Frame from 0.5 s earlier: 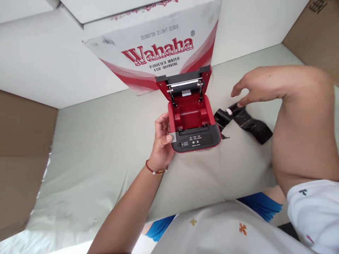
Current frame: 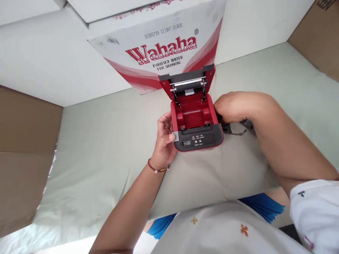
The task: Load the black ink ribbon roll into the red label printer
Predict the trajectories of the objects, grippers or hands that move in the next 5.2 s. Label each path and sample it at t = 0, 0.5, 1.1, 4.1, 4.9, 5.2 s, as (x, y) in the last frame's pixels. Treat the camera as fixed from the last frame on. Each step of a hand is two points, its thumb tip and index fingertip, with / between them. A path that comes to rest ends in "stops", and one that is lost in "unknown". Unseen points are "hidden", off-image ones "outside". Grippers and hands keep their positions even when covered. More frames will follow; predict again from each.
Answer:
black ink ribbon roll: (203, 119) (220, 122) (193, 114) (194, 119) (248, 120) (230, 139)
left hand: (174, 135)/(172, 113) (174, 135)/(171, 114) (197, 154)/(198, 138) (180, 139)/(170, 107) stops
right hand: (220, 120)/(222, 122) (226, 114)/(214, 108) (197, 113)/(192, 112) (190, 112)/(193, 121) (237, 129)/(233, 124) (243, 115)/(238, 115)

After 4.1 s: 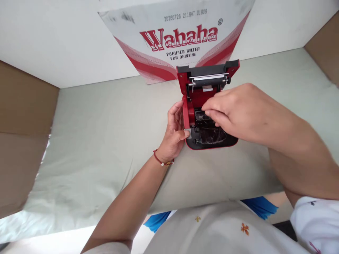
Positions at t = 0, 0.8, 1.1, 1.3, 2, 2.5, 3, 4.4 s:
black ink ribbon roll: (204, 116) (259, 124) (235, 141) stops
black ink ribbon roll: (251, 109) (251, 109) (251, 109) (250, 111) (238, 111) (258, 114) (207, 112) hidden
left hand: (192, 136)/(183, 102) (190, 136)/(182, 103) (189, 135)/(181, 103) (189, 135)/(182, 103) (189, 134)/(183, 104) (188, 133)/(182, 104) (190, 134)/(183, 104) (214, 160)/(233, 155)
right hand: (206, 110)/(205, 119) (252, 132)/(247, 126) (255, 118)/(248, 117) (256, 105)/(244, 103) (242, 113)/(229, 107) (255, 125)/(243, 114) (207, 111)/(201, 105) (220, 126)/(206, 123)

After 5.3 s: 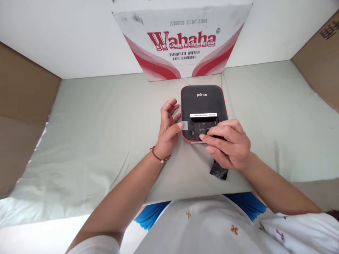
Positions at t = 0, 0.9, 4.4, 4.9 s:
left hand: (182, 127)/(175, 102) (186, 127)/(181, 104) unknown
right hand: (208, 149)/(199, 140) (209, 107)/(205, 109) (227, 45)/(219, 58) (235, 56)/(229, 34)

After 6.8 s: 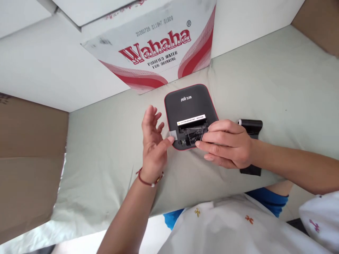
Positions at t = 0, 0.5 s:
left hand: (173, 137)/(152, 108) (176, 134)/(155, 100)

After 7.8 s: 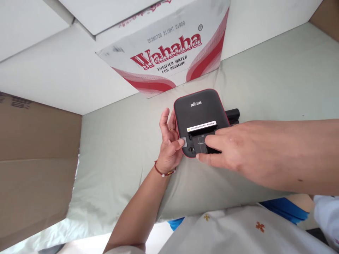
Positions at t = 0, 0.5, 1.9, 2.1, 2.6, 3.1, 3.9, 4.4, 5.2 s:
black ink ribbon roll: hidden hidden (232, 115) (232, 115) hidden hidden (195, 123) (193, 124) hidden
left hand: (186, 141)/(167, 108) (185, 142)/(175, 114) stops

